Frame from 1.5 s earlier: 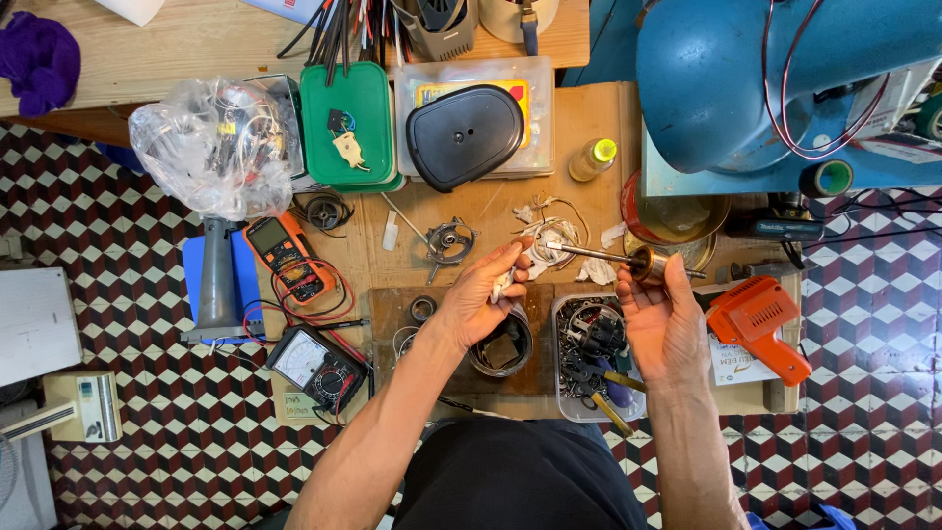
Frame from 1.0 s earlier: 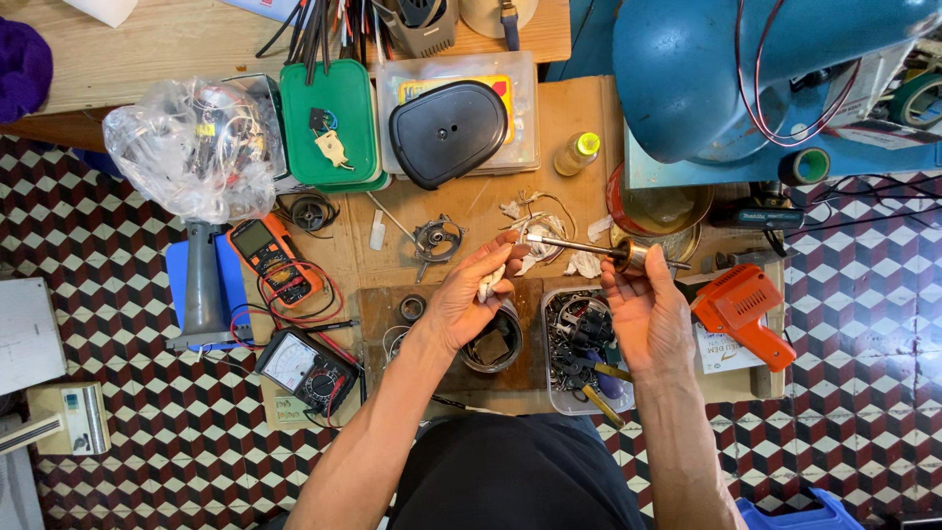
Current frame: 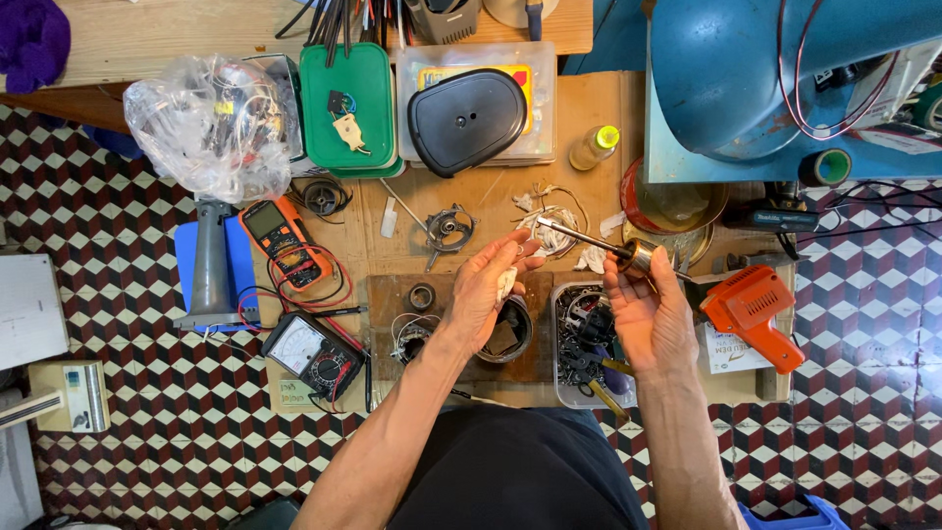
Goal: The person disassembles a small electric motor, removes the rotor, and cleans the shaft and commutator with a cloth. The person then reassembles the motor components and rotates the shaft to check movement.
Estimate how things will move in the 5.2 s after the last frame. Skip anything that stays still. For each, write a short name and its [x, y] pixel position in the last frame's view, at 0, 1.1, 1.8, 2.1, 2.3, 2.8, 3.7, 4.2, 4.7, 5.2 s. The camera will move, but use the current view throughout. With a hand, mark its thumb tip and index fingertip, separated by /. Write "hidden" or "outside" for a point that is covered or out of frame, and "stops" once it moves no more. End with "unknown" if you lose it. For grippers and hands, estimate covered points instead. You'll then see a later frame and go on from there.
metal motor rotor with shaft: [624, 253] [616, 288] [573, 323] [593, 331] [613, 320] [641, 291] [656, 274] [656, 277] [651, 277] [645, 275]
small white cloth wad: [506, 283] [380, 311] [383, 353] [422, 330] [444, 312] [490, 282] [506, 265] [512, 258] [484, 255] [478, 245]
left hand: [511, 243]/[528, 234] [373, 277]/[388, 269] [379, 313]/[393, 311] [418, 292]/[436, 288] [447, 276]/[465, 266] [507, 253]/[515, 245] [521, 250]/[522, 246] [510, 251]/[517, 240] [494, 222]/[498, 227] [471, 226]/[484, 244]
right hand: [662, 255]/[644, 252] [648, 289]/[630, 284] [607, 328]/[596, 311] [629, 340]/[619, 321] [648, 327]/[632, 312] [679, 298]/[659, 290] [692, 278]/[676, 274] [694, 282]/[676, 279] [690, 281]/[670, 278] [682, 279]/[664, 275]

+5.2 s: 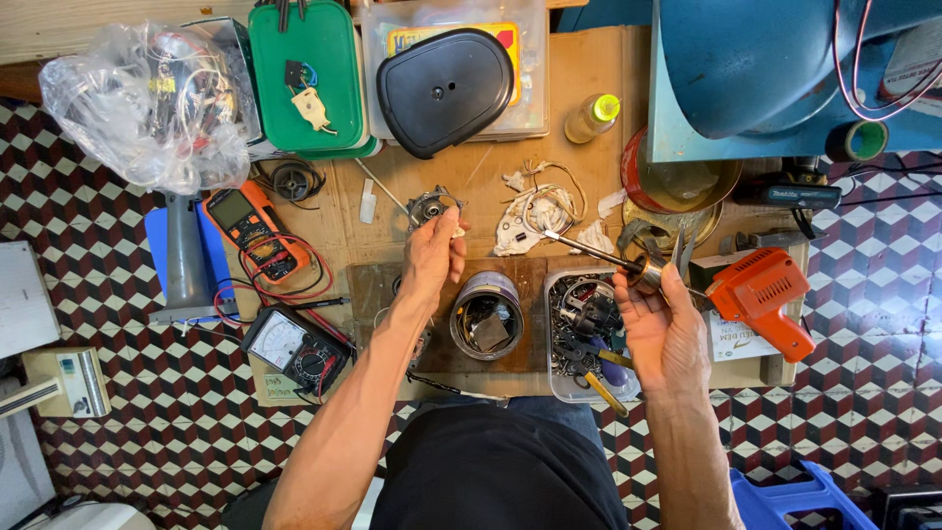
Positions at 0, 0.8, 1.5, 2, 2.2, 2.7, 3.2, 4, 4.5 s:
metal motor rotor with shaft: [633, 266] [619, 266] [583, 269] [584, 271] [584, 270] [567, 294] [405, 276] [421, 299] [418, 302]
small white cloth wad: [458, 231] [530, 268] hidden hidden hidden hidden hidden hidden hidden
left hand: [450, 212]/[464, 229] [536, 271]/[552, 255] [541, 258]/[556, 271] [542, 263]/[556, 277] [547, 270]/[558, 277] [558, 315]/[563, 295] [405, 289]/[411, 272] [422, 310]/[422, 299] [419, 312]/[420, 303]
right hand: [672, 272]/[654, 265] [650, 278]/[645, 260] [595, 300]/[611, 252] [599, 299]/[611, 257] [602, 294]/[601, 264] [594, 309]/[584, 288] [562, 242]/[564, 232] [538, 208]/[541, 204] [547, 212]/[547, 219]

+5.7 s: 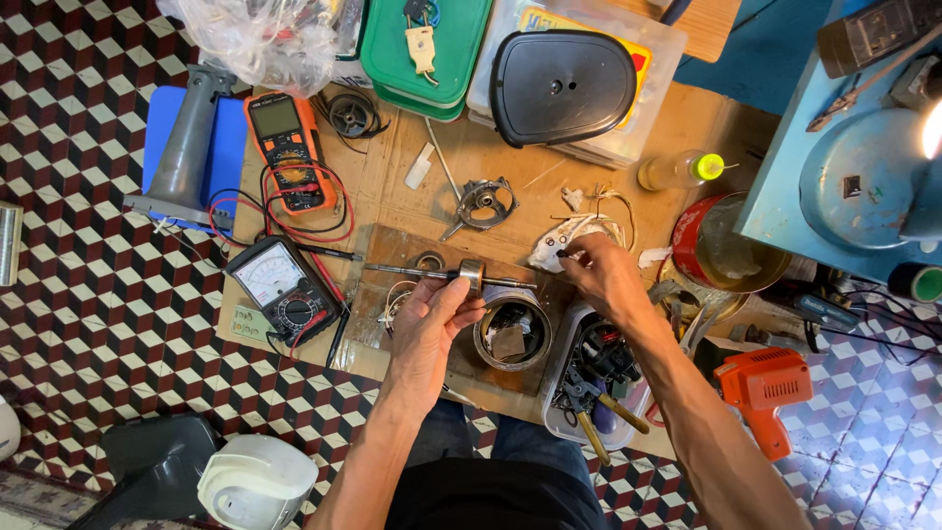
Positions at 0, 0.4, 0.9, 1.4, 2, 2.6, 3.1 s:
metal motor rotor with shaft: [459, 275] [518, 263] [606, 259] [628, 246] [615, 233] [612, 232] [607, 233]
small black shaft spacer: [562, 253] [635, 280] [767, 313] [787, 284] [776, 272] [779, 265] [719, 278]
left hand: [458, 283]/[462, 277] [515, 275]/[521, 267] [604, 271]/[606, 256] [626, 258]/[627, 243] [615, 247]/[613, 230] [615, 243]/[614, 229] [606, 244]/[604, 232]
right hand: [569, 263]/[573, 252] [626, 296]/[637, 267] [720, 317]/[754, 281] [756, 289]/[750, 260] [765, 275]/[739, 260] [765, 268]/[748, 244] [699, 287]/[696, 266]

